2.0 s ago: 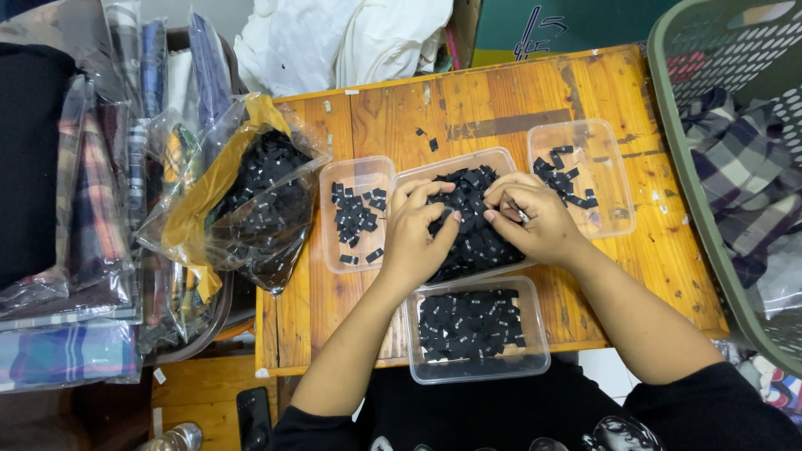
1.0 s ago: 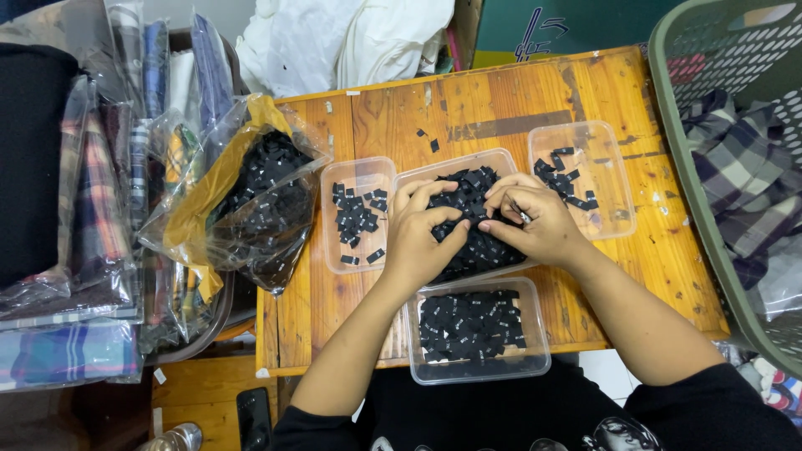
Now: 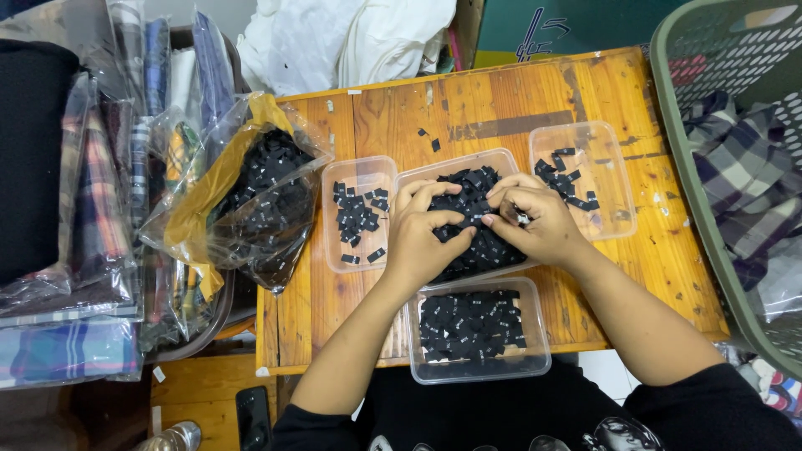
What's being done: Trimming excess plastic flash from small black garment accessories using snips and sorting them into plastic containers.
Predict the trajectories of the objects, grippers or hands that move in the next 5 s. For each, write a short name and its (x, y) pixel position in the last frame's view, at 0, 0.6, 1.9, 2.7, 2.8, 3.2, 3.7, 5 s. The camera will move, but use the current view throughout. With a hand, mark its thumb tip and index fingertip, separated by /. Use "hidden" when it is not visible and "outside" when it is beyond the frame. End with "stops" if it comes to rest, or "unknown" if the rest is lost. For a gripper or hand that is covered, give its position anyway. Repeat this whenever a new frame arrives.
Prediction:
small metal thread snips: (516, 218) (512, 212) (521, 204) (525, 204) (525, 204) (527, 197) (523, 200) (525, 214)
left hand: (472, 232)/(464, 223) (453, 217)/(462, 210) (457, 208)/(476, 182) (464, 209)/(471, 183) (471, 209)/(473, 186) (464, 192)/(467, 186) (471, 196)/(465, 176) (475, 213)/(477, 185)
right hand: (486, 217)/(518, 229) (489, 208)/(519, 228) (494, 208)/(520, 220) (494, 200)/(524, 219) (495, 198)/(527, 217) (497, 197)/(525, 217) (495, 202)/(524, 218) (484, 209)/(524, 226)

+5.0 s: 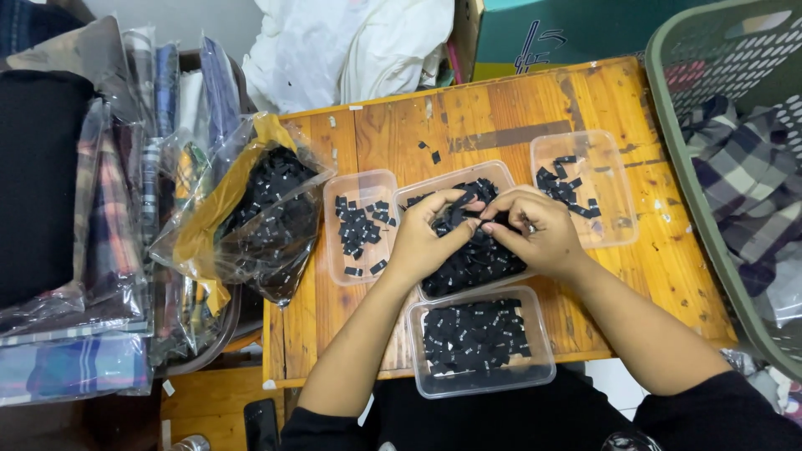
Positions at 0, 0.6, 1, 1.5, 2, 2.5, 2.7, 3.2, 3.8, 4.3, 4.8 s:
small metal thread snips: (523, 227) (545, 210) (540, 200) (516, 222) (490, 224) (488, 223) stops
left hand: (474, 226)/(475, 198) (475, 220)/(491, 203) (481, 226)/(480, 208) (469, 211)/(471, 205) (463, 207)/(467, 206) (463, 213)/(469, 209) stops
right hand: (482, 222)/(522, 239) (490, 220)/(540, 234) (485, 218)/(536, 228) (522, 204)/(496, 223) (497, 205)/(490, 244) (492, 206)/(497, 248) stops

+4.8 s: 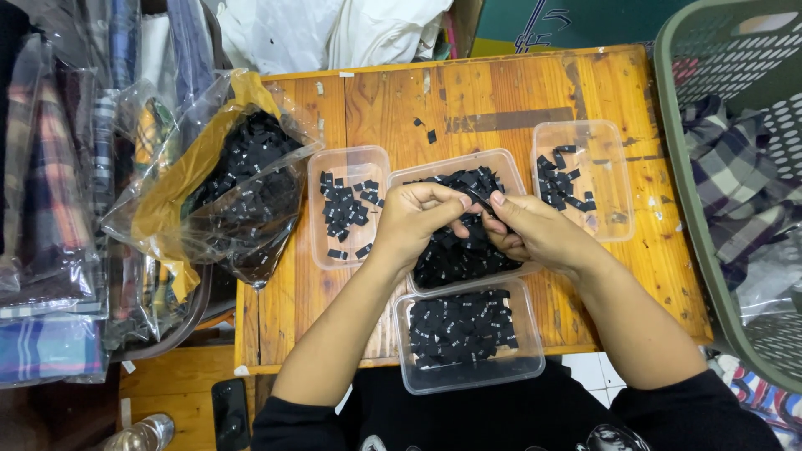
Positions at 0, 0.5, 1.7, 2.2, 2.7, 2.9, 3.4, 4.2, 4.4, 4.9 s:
small metal thread snips: (487, 207) (498, 187) (517, 195) (499, 207) (497, 206) (497, 206) (495, 206) (496, 206) (496, 206) (518, 186)
left hand: (468, 201)/(471, 196) (470, 202)/(470, 193) (476, 201)/(477, 194) (470, 192)/(472, 180) (475, 195)/(475, 182) (475, 196)/(475, 183) (473, 196)/(476, 182) (476, 199)/(479, 188) (476, 199)/(478, 188) (471, 201)/(479, 195)
right hand: (493, 191)/(500, 233) (504, 191)/(491, 219) (520, 183)/(492, 202) (507, 188)/(491, 232) (507, 188)/(495, 232) (506, 188)/(496, 232) (504, 189)/(499, 233) (505, 188)/(499, 232) (503, 188)/(501, 232) (497, 200)/(486, 195)

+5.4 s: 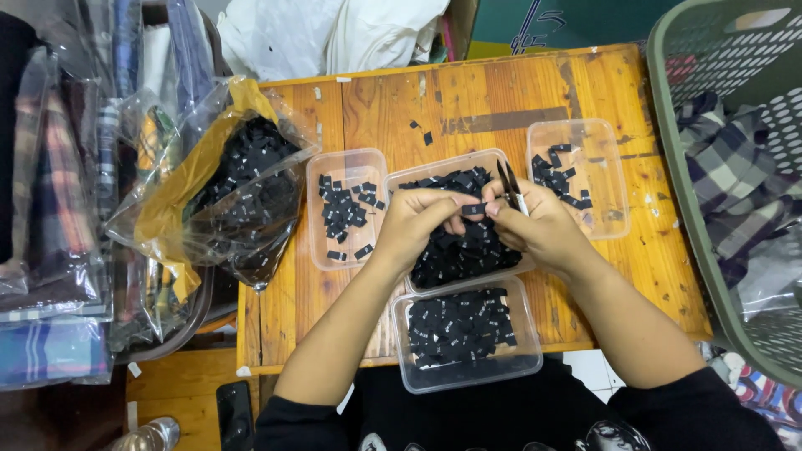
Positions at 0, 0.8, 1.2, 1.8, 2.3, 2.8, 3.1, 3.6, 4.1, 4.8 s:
small metal thread snips: (513, 189) (525, 203) (379, 173) (506, 187) (485, 212) (499, 194) (505, 187) (503, 188) (499, 203) (514, 183)
small black garment tag: (474, 209) (472, 208) (358, 190) hidden hidden hidden hidden hidden hidden hidden
small black garment tag: hidden hidden hidden hidden hidden hidden hidden (457, 220) (466, 205) (477, 199)
left hand: (457, 202)/(473, 199) (476, 217)/(482, 203) (486, 232)/(488, 215) (449, 195)/(450, 174) (449, 193)/(458, 176) (428, 195)/(454, 175) (450, 229)/(458, 211) (453, 226)/(456, 216) (462, 213)/(463, 207) (472, 213)/(474, 189)
right hand: (487, 208)/(482, 202) (482, 214)/(483, 205) (360, 190)/(355, 185) (473, 192)/(474, 187) (460, 217)/(465, 202) (476, 191)/(475, 180) (486, 179)/(479, 176) (482, 182)/(477, 178) (470, 201)/(470, 193) (484, 184)/(479, 186)

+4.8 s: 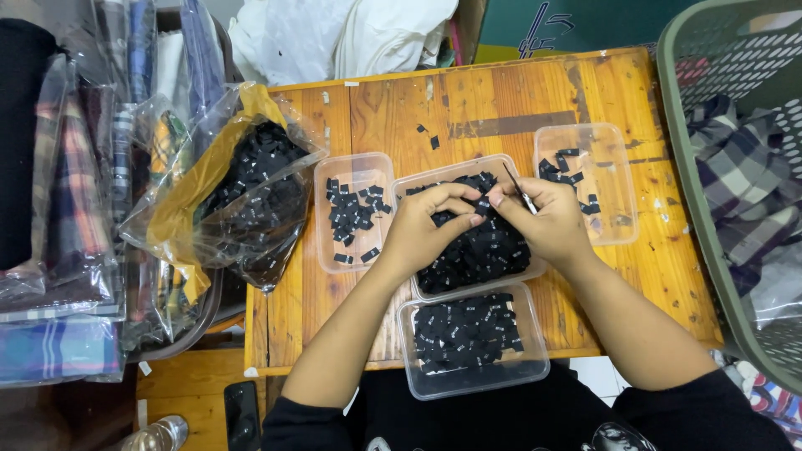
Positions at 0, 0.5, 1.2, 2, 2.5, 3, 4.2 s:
small metal thread snips: (521, 190) (517, 197) (524, 195) (489, 209) stops
left hand: (479, 220)/(481, 197) (482, 217)/(480, 201) (478, 217)/(479, 212) (466, 203)/(466, 198) stops
right hand: (491, 191)/(486, 193) (485, 197)/(480, 197) (495, 185)/(491, 188) (496, 199)/(488, 238) (492, 196)/(494, 240) stops

